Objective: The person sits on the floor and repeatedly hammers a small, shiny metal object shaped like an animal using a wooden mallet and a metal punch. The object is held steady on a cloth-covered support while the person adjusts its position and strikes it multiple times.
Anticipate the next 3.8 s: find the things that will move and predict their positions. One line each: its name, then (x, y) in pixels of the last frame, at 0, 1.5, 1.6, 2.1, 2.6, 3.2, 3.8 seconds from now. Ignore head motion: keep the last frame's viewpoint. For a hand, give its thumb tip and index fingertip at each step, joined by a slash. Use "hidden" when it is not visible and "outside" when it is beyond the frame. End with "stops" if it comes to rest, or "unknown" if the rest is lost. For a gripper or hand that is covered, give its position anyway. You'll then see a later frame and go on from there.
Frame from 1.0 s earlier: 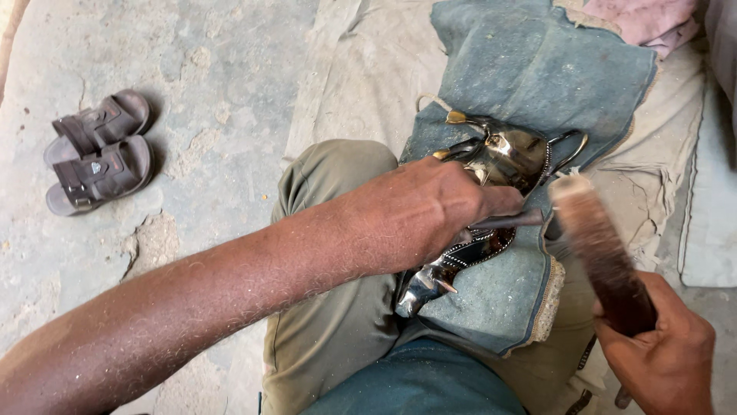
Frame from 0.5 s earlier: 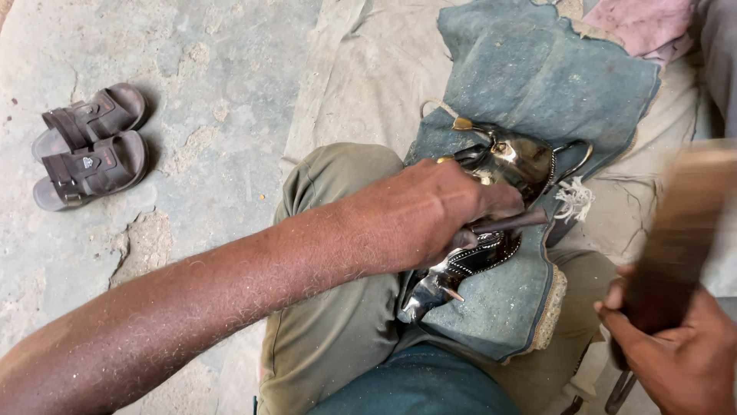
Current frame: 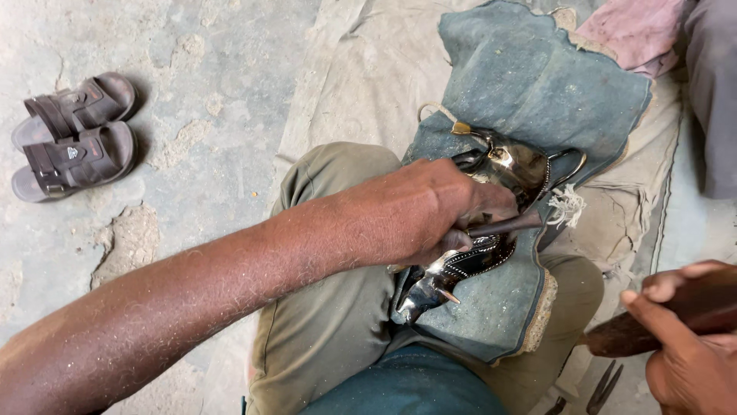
wooden mallet: (674, 314) outside (732, 119) (696, 92) (673, 98) (696, 100) (641, 129)
metal punch: (502, 226) (497, 168) (493, 166) (495, 170) (498, 173) (495, 175) (489, 178)
left hand: (471, 241)/(512, 210) (484, 208)/(494, 174) (483, 206)/(489, 174) (487, 208)/(490, 174) (487, 212)/(494, 173) (486, 215)/(494, 175) (484, 217)/(491, 181)
right hand: (622, 303)/(647, 275) (677, 223)/(688, 190) (675, 226)/(681, 195) (691, 213)/(696, 184) (711, 215)/(695, 174) (720, 237)/(695, 205) (692, 226)/(678, 185)

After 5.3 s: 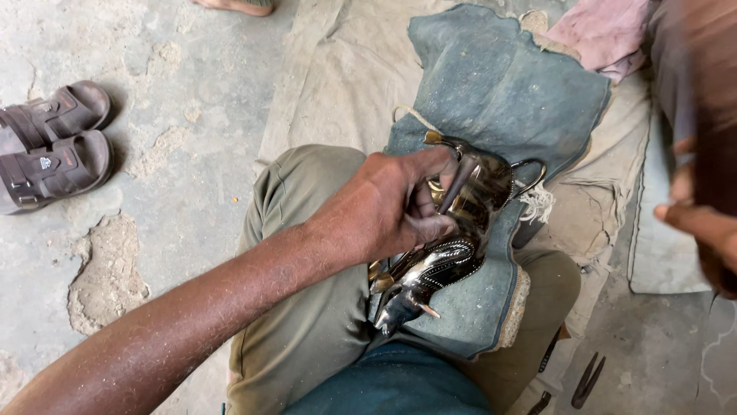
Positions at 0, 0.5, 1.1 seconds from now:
wooden mallet: (714, 150) (688, 249) (624, 245)
metal punch: (455, 188) (476, 205) (483, 215)
left hand: (446, 227)/(449, 188) (461, 235)/(480, 185) (460, 245)/(493, 194)
right hand: (641, 203)/(639, 202) (645, 244)/(661, 228) (578, 306)/(599, 284)

